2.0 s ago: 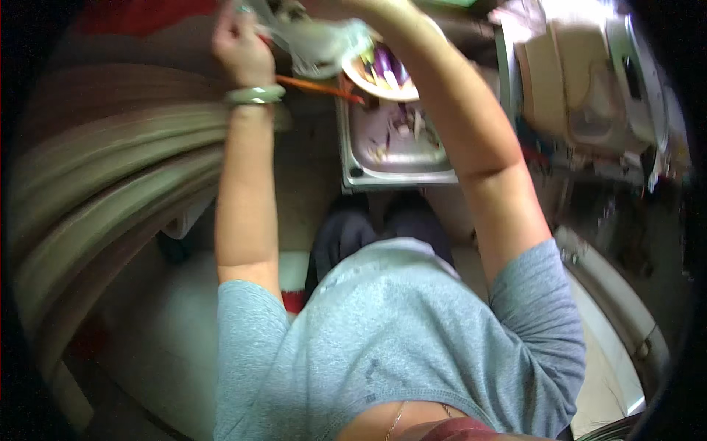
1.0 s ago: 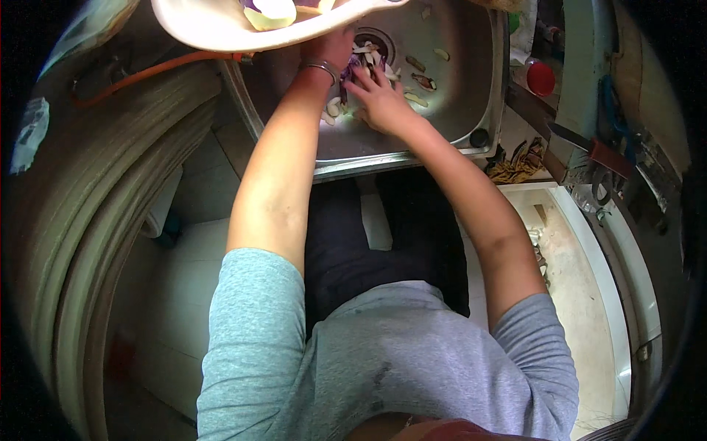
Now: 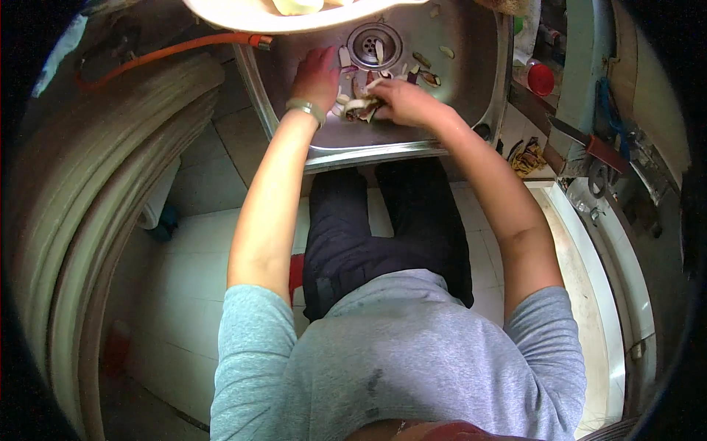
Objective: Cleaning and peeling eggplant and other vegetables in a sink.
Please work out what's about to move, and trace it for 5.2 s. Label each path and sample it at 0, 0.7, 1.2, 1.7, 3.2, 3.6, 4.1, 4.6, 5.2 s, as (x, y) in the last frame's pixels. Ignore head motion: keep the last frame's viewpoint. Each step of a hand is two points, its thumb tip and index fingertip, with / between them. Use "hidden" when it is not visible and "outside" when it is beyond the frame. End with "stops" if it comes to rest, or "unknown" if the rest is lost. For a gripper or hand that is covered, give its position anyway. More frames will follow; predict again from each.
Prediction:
pile of eggplant peels and scraps: (367, 101) (384, 91) stops
small brown peanut pod: hidden hidden (377, 72) (381, 96) (492, 324) (488, 330) outside outside hidden
left hand: (332, 69)/(332, 50) (361, 86)/(356, 79) (314, 75)/(313, 69) (373, 104)/(381, 105) (465, 341)/(463, 295) (414, 358)/(468, 324) outside/(469, 412) outside unknown
right hand: (379, 106)/(372, 85) (415, 58)/(418, 50) (379, 81)/(387, 74) (397, 105)/(385, 94) (501, 350)/(481, 324) (507, 334)/(482, 319) (502, 437)/(496, 420) outside unknown

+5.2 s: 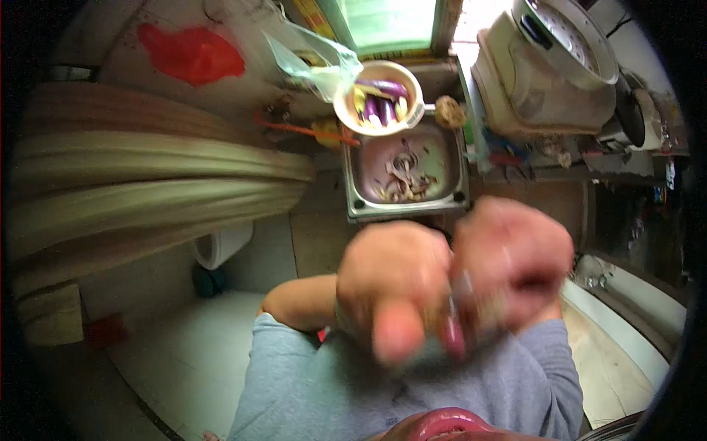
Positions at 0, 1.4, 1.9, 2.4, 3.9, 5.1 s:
small brown peanut pod: (464, 320) (444, 419) (442, 432) (481, 420) (476, 406) (456, 151)
left hand: (395, 336)/(431, 292) outside/(457, 375) outside/(451, 381) outside/(476, 379) (431, 427)/(471, 358) (452, 141)/(455, 162)
right hand: (462, 295)/(458, 275) (472, 417)/(472, 426) (465, 421)/(466, 434) (496, 419)/(500, 427) (495, 390)/(513, 374) (472, 151)/(461, 139)

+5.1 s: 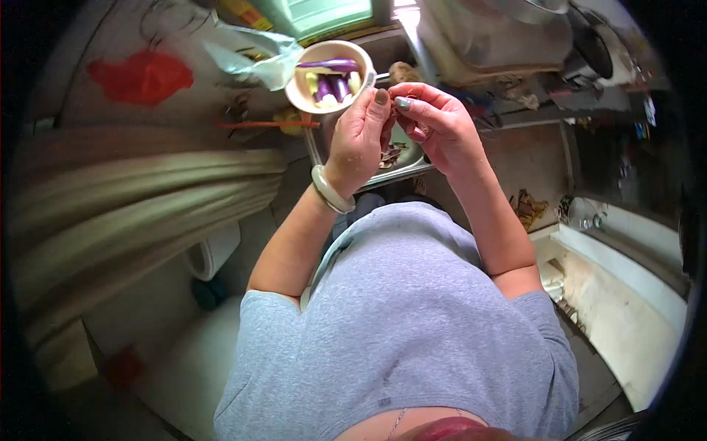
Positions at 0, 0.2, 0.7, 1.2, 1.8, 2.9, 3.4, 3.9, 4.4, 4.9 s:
small brown peanut pod: (392, 105) (353, 115) (346, 111) (349, 102) hidden (306, 120) hidden hidden hidden hidden
left hand: (384, 95)/(395, 116) (333, 107)/(356, 119) (338, 110)/(350, 123) (346, 103)/(358, 108) (342, 116)/(350, 132) (302, 119)/(313, 128) (240, 52)/(241, 51) (232, 61)/(232, 56) (260, 71)/(273, 75) (330, 109)/(354, 123)
right hand: (409, 101)/(396, 92) (373, 110)/(358, 99) (354, 120)/(350, 112) (358, 104)/(354, 101) (398, 143)/(377, 149) (360, 206)/(339, 196) (314, 55)/(304, 55) (244, 37)/(242, 40) (268, 54)/(261, 40) (353, 103)/(340, 99)

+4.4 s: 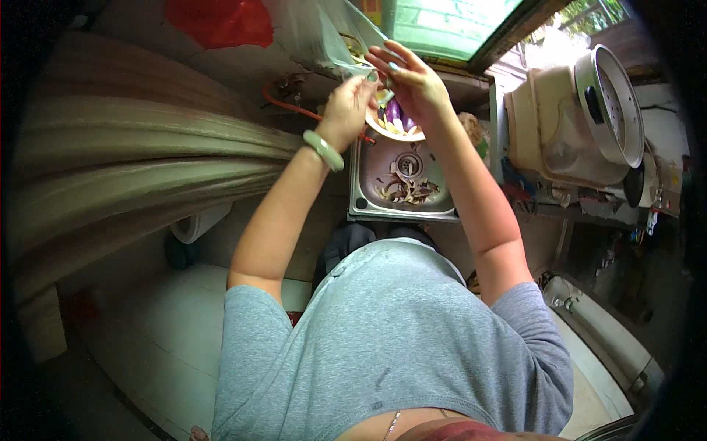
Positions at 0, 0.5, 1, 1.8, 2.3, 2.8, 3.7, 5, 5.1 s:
plump brown peanut pod: hidden (449, 176) (475, 203) (456, 197) (465, 204) (489, 219) (456, 222) (477, 225) (476, 223)
left hand: (376, 80)/(381, 88) (440, 169)/(451, 190) (472, 213)/(467, 215) (451, 201)/(452, 202) (456, 191)/(470, 202) (473, 220)/(480, 226) (439, 217)/(459, 242) (474, 216)/(469, 228) (473, 214)/(469, 231)
right hand: (394, 68)/(386, 43) (462, 175)/(447, 160) (480, 211)/(472, 203) (469, 205)/(458, 196) (483, 202)/(469, 196) (510, 225)/(493, 208) (553, 418)/(540, 424) (475, 236)/(479, 216) (480, 237)/(482, 220)

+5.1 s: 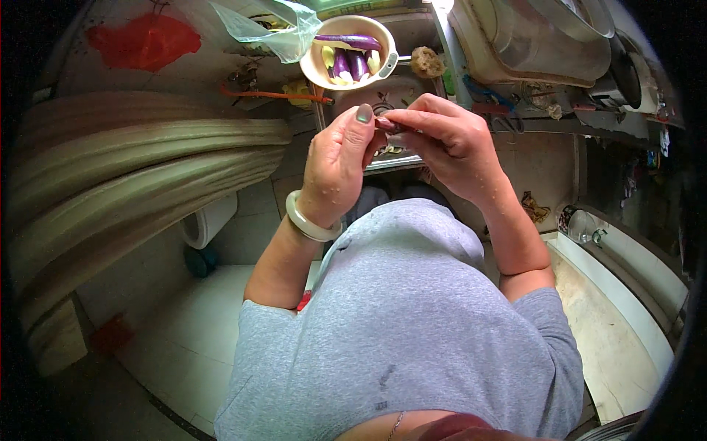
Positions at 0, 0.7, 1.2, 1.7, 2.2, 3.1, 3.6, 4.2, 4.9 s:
plump brown peanut pod: (386, 123) (441, 423) (371, 125) (389, 110) (487, 183) hidden hidden hidden hidden
slender brown peanut pod: hidden hidden hidden hidden hidden hidden (282, 28) (390, 106) (438, 117)
left hand: (366, 111)/(388, 137) outside/(431, 399) (399, 141)/(409, 131) (377, 109)/(402, 121) (391, 359)/(436, 305) (255, 9)/(253, 13) (255, 26)/(275, 16) (378, 111)/(389, 119) (435, 124)/(437, 131)
right hand: (401, 141)/(391, 119) (470, 403)/(447, 411) (411, 145)/(402, 113) (407, 109)/(387, 105) (497, 164)/(434, 163) outside/(281, 3) (286, 39)/(285, 28) (397, 116)/(388, 103) (448, 125)/(437, 120)

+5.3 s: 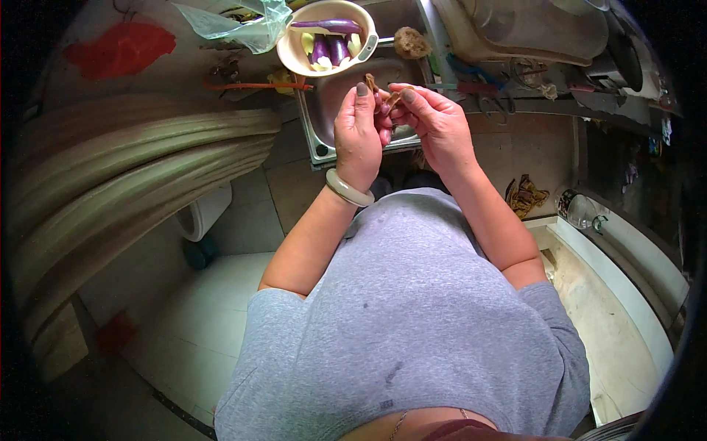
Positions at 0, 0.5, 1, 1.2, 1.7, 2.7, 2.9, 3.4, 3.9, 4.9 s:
translucent pale green plastic bag: (240, 21) (240, 21) (240, 21) (240, 21) (240, 21) (240, 21) (240, 21) (255, 20) (234, 39) (234, 39)
slender brown peanut pod: (381, 94) (326, 81) (295, 80) (283, 73) (263, 76) (250, 47) (244, 19) hidden hidden hidden
left hand: (359, 86)/(382, 100) (312, 78)/(345, 84) (282, 80)/(309, 76) (270, 77)/(296, 69) (255, 85)/(282, 70) (242, 51)/(261, 47) (236, 20)/(249, 15) (224, 30)/(224, 25) (336, 128)/(336, 122) (354, 130)/(349, 121)
right hand: (411, 92)/(393, 89) (411, 85)/(386, 75) (431, 349)/(385, 368) (385, 307)/(331, 321) (336, 73)/(331, 56) (245, 268)/(221, 251) (186, 223)/(207, 227) outside (388, 116)/(387, 105) (370, 117)/(370, 111)

